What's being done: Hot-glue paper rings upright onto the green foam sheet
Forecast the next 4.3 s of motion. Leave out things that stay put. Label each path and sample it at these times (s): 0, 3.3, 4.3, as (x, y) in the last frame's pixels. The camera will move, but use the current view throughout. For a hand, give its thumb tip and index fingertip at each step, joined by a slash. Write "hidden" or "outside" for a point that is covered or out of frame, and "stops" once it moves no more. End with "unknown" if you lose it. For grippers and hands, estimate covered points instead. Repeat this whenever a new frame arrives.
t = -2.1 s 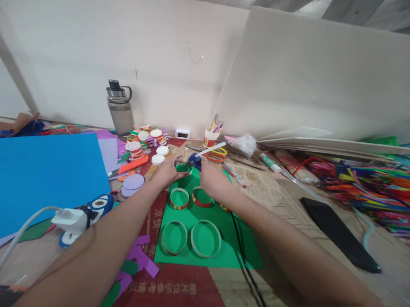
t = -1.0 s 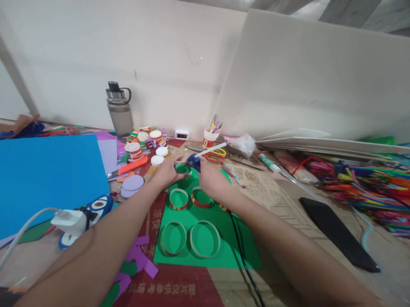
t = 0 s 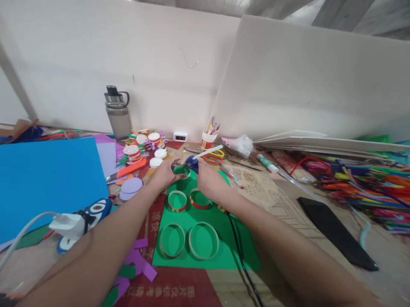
right hand: (201, 176)/(196, 165) (197, 167)/(195, 163) (199, 166)/(196, 164)

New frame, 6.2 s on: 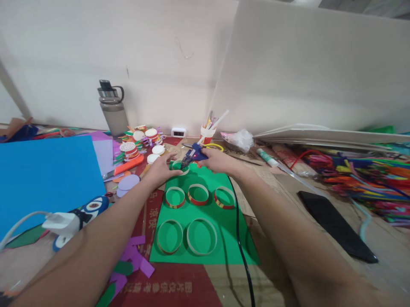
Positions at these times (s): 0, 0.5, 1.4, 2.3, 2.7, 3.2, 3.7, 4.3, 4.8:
left hand: (183, 172)/(179, 154) (183, 171)/(177, 153) (182, 171)/(177, 155) (183, 171)/(179, 159) (184, 172)/(180, 161) stops

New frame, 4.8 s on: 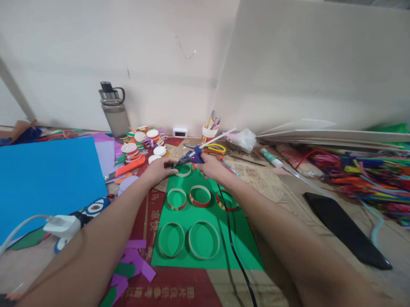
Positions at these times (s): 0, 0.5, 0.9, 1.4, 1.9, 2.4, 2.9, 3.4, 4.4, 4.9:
right hand: (194, 166)/(194, 161) (194, 167)/(196, 164) (197, 168)/(198, 165) (202, 168)/(202, 165) (199, 167)/(200, 164) (196, 166)/(196, 163) (195, 166)/(194, 158) stops

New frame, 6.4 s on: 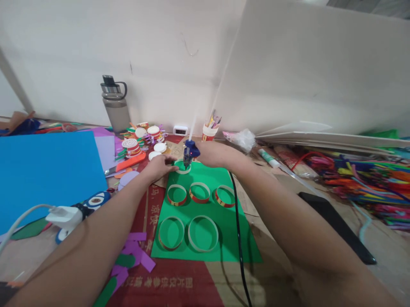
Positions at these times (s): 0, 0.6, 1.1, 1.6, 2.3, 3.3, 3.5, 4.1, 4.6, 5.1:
blue hot glue gun: (192, 151) (198, 151) (200, 150) (198, 150) (190, 150) (193, 148) (191, 148) (187, 148) (186, 149) (184, 150)
left hand: (180, 168)/(179, 161) (184, 169)/(181, 157) (185, 170)/(181, 156) (185, 171)/(181, 156) (185, 172)/(179, 151) (185, 171)/(178, 148) (185, 171)/(178, 148) (185, 170)/(179, 150) stops

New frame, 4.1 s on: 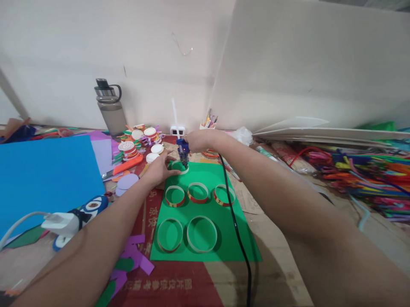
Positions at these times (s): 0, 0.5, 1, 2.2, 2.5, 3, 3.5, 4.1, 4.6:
blue hot glue gun: (183, 148) (182, 149) (180, 151) (184, 150) (192, 150) (190, 153) (193, 154) (193, 158) (201, 155)
left hand: (183, 171)/(176, 151) (183, 171)/(176, 152) (181, 171)/(175, 154) (179, 169)/(175, 151) (173, 164)/(173, 154) (173, 166)/(173, 156) (173, 165)/(173, 156) (173, 165)/(173, 156) (169, 155)/(171, 153)
right hand: (195, 151)/(189, 152) (196, 153)/(190, 152) (194, 153)/(188, 153) (194, 153)/(187, 148) (195, 159)/(194, 152) (191, 163)/(190, 154) (194, 165)/(193, 159) (193, 169)/(192, 164) (200, 166)/(202, 162)

